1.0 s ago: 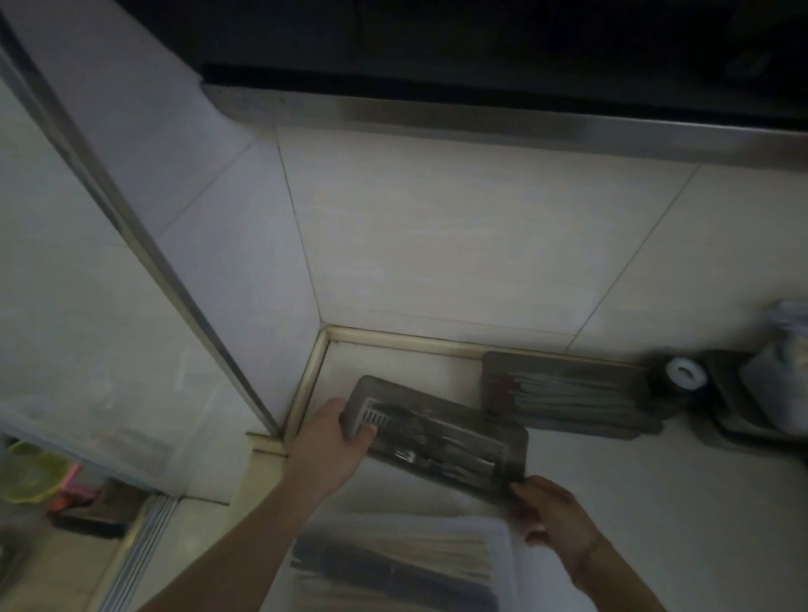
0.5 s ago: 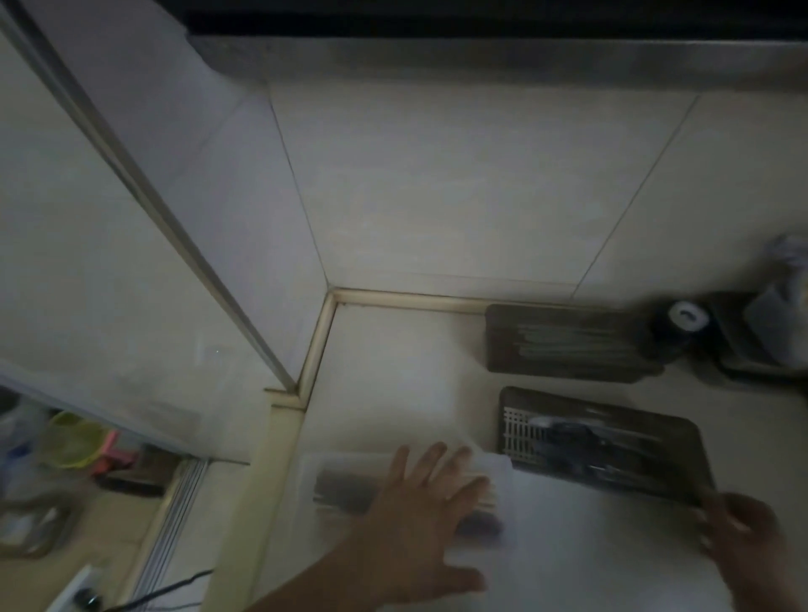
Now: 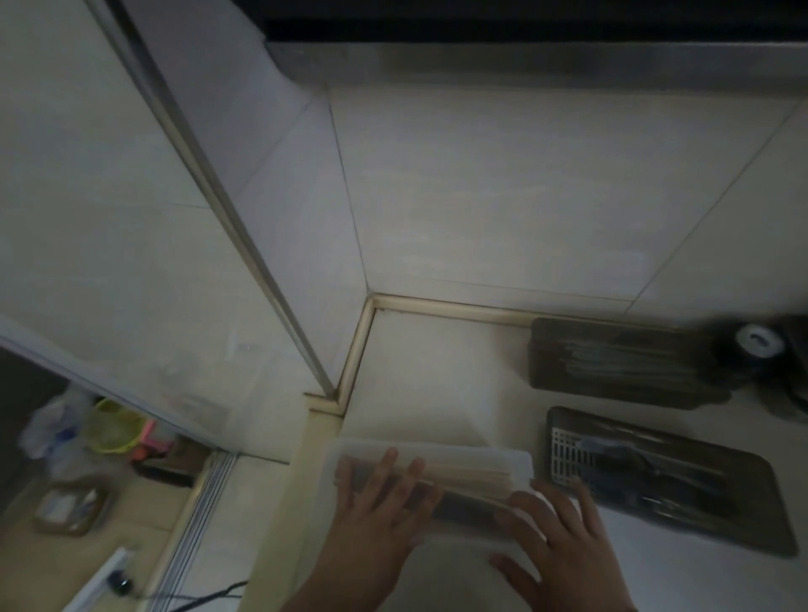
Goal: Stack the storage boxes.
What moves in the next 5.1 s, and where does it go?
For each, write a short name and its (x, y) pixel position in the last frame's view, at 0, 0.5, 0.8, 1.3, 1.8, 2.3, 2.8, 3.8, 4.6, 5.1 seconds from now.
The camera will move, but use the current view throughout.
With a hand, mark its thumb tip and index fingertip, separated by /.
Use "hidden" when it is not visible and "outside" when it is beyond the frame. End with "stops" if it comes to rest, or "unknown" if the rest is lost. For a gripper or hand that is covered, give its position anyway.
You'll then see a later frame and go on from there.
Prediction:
dark translucent cutlery box: (665, 478) (665, 478) (665, 478) (651, 470) (596, 392) (445, 289) (444, 303) stops
clear plastic box of wooden chopsticks: (427, 495) (435, 337) (438, 312) (447, 328) stops
dark translucent box of green chopsticks: (625, 363) (625, 363) (625, 363) (625, 363) (625, 363) (625, 363) (625, 363) (679, 385) (455, 262) (434, 270)
left hand: (417, 553)/(433, 493) (416, 365)/(444, 335) (411, 333)/(444, 307) (575, 495)/(555, 465) (502, 422)/(482, 383) (405, 308)/(366, 298) (487, 405)/(479, 389) (577, 414)/(592, 398) (378, 266)/(372, 285) (395, 310)/(364, 296)
right hand: (494, 544)/(504, 518) (489, 383)/(488, 355) (486, 356)/(490, 317) (728, 516)/(769, 513) (667, 442)/(704, 423) (505, 336)/(516, 298) (651, 383)/(680, 373) (750, 437)/(756, 415) (516, 334)/(559, 271) (506, 331)/(522, 294)

